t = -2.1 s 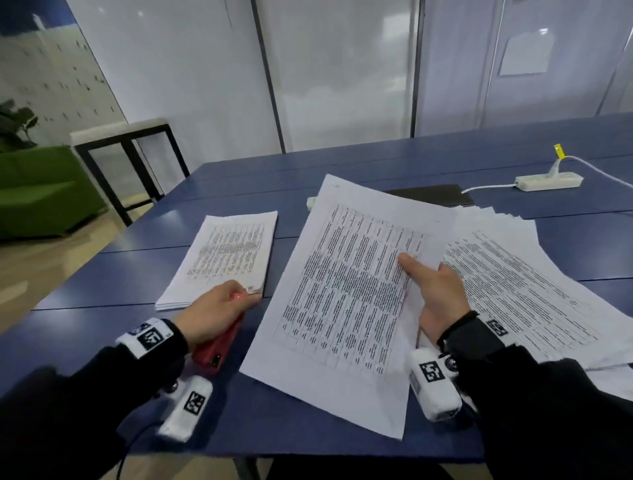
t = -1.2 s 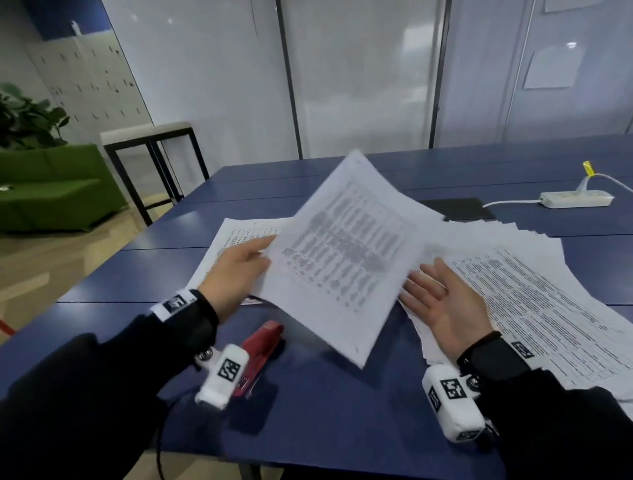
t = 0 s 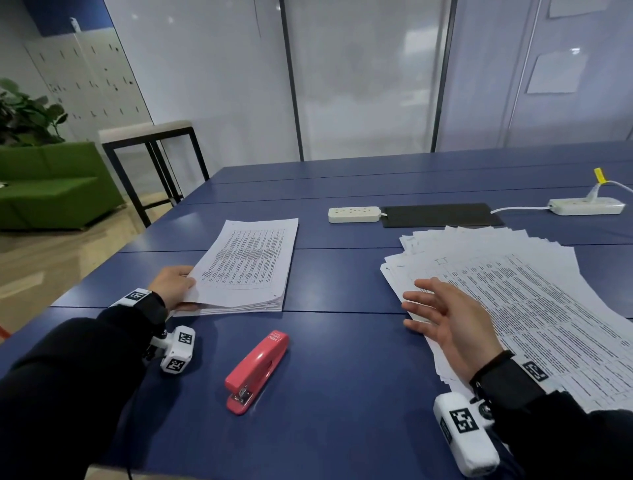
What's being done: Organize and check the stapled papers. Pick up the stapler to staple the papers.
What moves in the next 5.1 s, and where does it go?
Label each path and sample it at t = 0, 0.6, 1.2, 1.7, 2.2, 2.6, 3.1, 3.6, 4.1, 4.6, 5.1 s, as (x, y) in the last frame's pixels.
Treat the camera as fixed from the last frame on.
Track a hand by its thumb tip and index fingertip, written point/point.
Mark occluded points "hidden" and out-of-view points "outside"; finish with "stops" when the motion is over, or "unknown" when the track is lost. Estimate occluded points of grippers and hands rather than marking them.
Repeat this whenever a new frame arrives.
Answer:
red stapler: (257, 370) (257, 370) (257, 370) (294, 340) (276, 324) (313, 330) (306, 324) (375, 321) (390, 338) (373, 329) (367, 334)
printed paper set marked IT: (524, 317) (524, 317) (497, 332) (468, 374) (437, 398) (439, 387) stops
left hand: (189, 286)/(205, 273) (234, 266)/(223, 273) (292, 336)/(321, 354) (288, 349)/(298, 304) (262, 343)/(271, 316) (302, 349)/(305, 321) (299, 340)/(300, 313) (367, 335)/(366, 309) (376, 337)/(390, 321) (374, 335)/(360, 318) (360, 343)/(361, 321)
right hand: (430, 280)/(416, 284) (430, 281)/(419, 281) (499, 309)/(536, 297) (459, 309)/(460, 303) (384, 344)/(372, 297) (402, 423)/(356, 342) (392, 407)/(356, 354) (407, 391)/(386, 311) (406, 386)/(394, 296) (408, 387)/(386, 314) (406, 386)/(380, 319)

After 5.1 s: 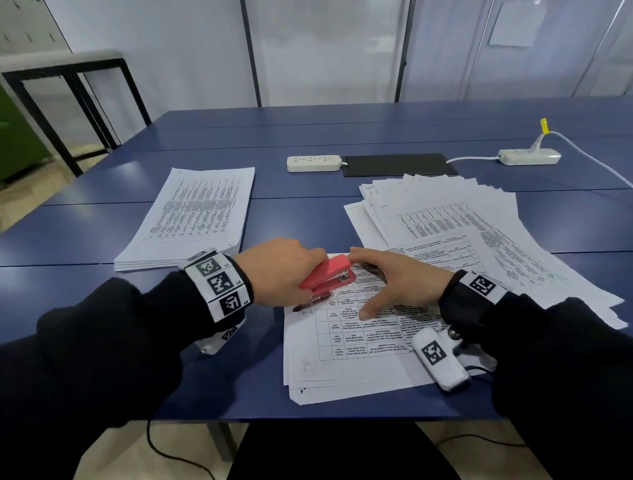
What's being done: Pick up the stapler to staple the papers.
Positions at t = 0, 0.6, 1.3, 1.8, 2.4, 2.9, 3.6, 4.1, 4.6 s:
red stapler: (324, 278) (313, 281) (307, 283) (295, 284) (292, 270) (245, 276) (238, 275) stops
printed paper set marked IT: (392, 316) (392, 316) (392, 316) (392, 316) (380, 311) (373, 308) (381, 308) (384, 310) (380, 314)
left hand: (317, 285)/(318, 265) (312, 289)/(313, 264) (303, 292)/(305, 265) (286, 296)/(292, 269) (290, 293)/(282, 261) (249, 281)/(227, 257) (304, 302)/(299, 307) (303, 300)/(306, 301) (301, 281)/(303, 267)
right hand: (359, 322)/(337, 262) (359, 320)/(342, 261) (360, 320)/(343, 262) (360, 321)/(342, 263) (308, 306)/(326, 301) (302, 297)/(312, 299) (311, 299)/(314, 300) (313, 291)/(325, 299) (306, 268)/(309, 273)

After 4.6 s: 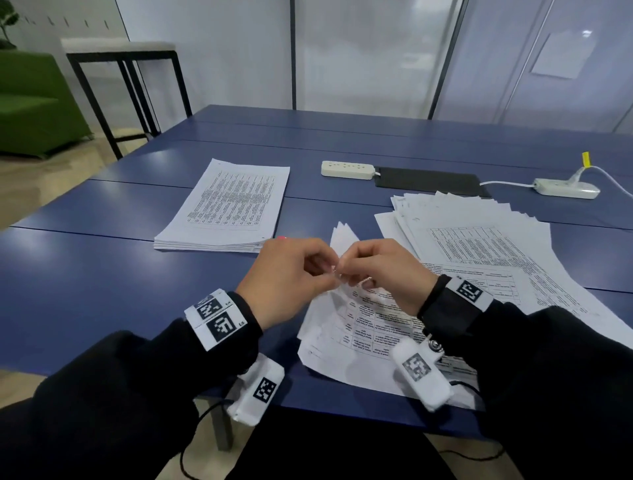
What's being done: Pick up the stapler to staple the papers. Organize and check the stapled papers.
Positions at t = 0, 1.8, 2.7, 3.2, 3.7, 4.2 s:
printed paper set marked IT: (413, 322) hidden (426, 158) (418, 147) (380, 179) (372, 194)

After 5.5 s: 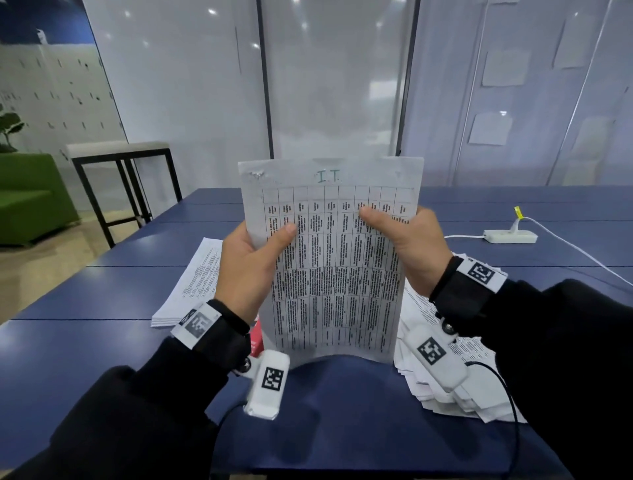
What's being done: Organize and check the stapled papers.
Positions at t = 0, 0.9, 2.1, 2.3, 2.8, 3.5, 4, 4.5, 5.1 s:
red stapler: (256, 337) (256, 337) (256, 337) (256, 337) (276, 334) (393, 246) (389, 255) stops
printed paper set marked IT: (331, 259) (336, 264) (248, 255) (160, 255) (159, 306) (268, 349) (279, 347) (285, 350) (286, 350)
left hand: (291, 225)/(288, 215) (303, 244)/(292, 250) (211, 222)/(210, 239) (129, 218)/(124, 227) (134, 260)/(124, 272) (270, 291)/(250, 305) (277, 281)/(259, 297) stops
right hand: (360, 210)/(364, 211) (364, 232)/(364, 224) (337, 230)/(327, 254) (293, 292)/(295, 289) (275, 338)/(280, 327) (392, 215)/(387, 234) (389, 227)/(380, 250) (383, 233)/(378, 254) (382, 228)/(377, 255)

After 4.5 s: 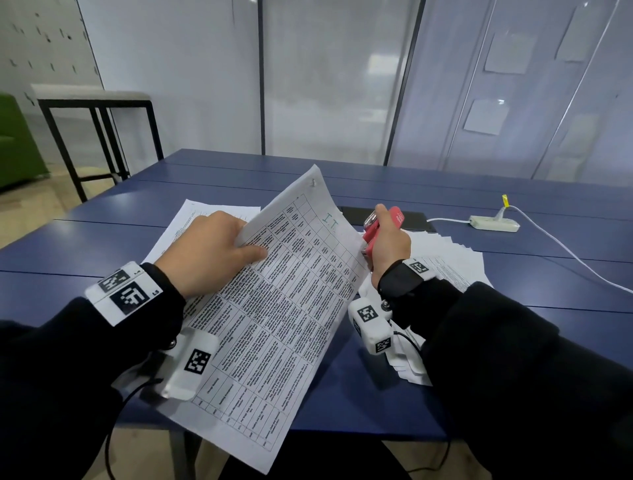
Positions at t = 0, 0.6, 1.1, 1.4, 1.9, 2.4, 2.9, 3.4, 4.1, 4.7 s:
red stapler: (381, 228) (382, 228) (369, 239) (348, 280) (333, 300) (352, 290) hidden hidden hidden hidden
printed paper set marked IT: (269, 315) (270, 314) (244, 307) (212, 304) (240, 299) (247, 256) (195, 227) (203, 241) stops
left hand: (268, 248)/(245, 261) (267, 248)/(246, 263) (240, 246)/(230, 256) (203, 248)/(204, 253) (208, 256)/(215, 253) (201, 297)/(195, 279) (142, 273)/(146, 254) (136, 275)/(154, 267) (147, 270)/(142, 275) (152, 270)/(147, 274)
right hand: (376, 206)/(369, 228) (376, 200)/(368, 228) (361, 219)/(357, 232) (327, 266)/(333, 279) (313, 272)/(320, 268) (292, 267)/(285, 274) (232, 266)/(239, 259) (236, 274)/(245, 263) (232, 275)/(240, 273) (233, 272)/(239, 269)

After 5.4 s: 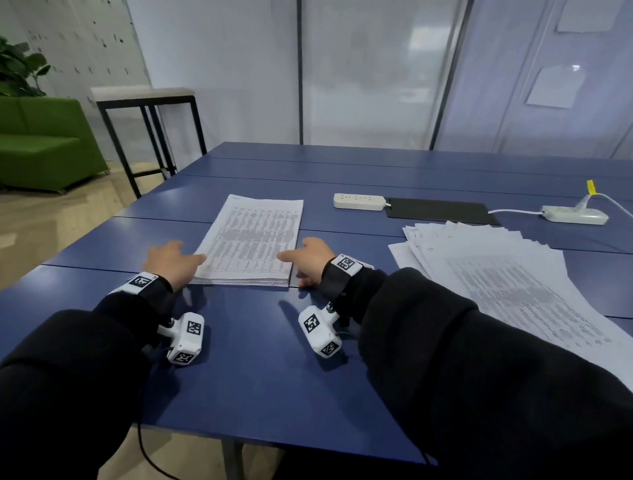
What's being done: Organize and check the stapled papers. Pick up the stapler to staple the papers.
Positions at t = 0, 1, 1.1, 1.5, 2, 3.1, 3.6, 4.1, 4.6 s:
red stapler: hidden (384, 314) (370, 319) (330, 317) (298, 306) (368, 303) (382, 298) (386, 307) (373, 310)
stapled printed paper set: (514, 297) (532, 304) (537, 306) (541, 292) (470, 349) (443, 347) (432, 347) stops
left hand: (202, 256)/(187, 256) (365, 329)/(369, 305) (351, 332)/(358, 312) (308, 326)/(312, 311) (276, 323)/(277, 304) (359, 319)/(348, 306) (364, 313)/(362, 300) (367, 320)/(367, 306) (357, 316)/(354, 304)
right hand: (279, 255)/(295, 253) (543, 307)/(572, 284) (560, 297)/(579, 280) (561, 256)/(565, 250) (455, 288)/(439, 265) (410, 375)/(371, 298) (410, 363)/(395, 277) (416, 357)/(398, 283) (414, 358)/(395, 284)

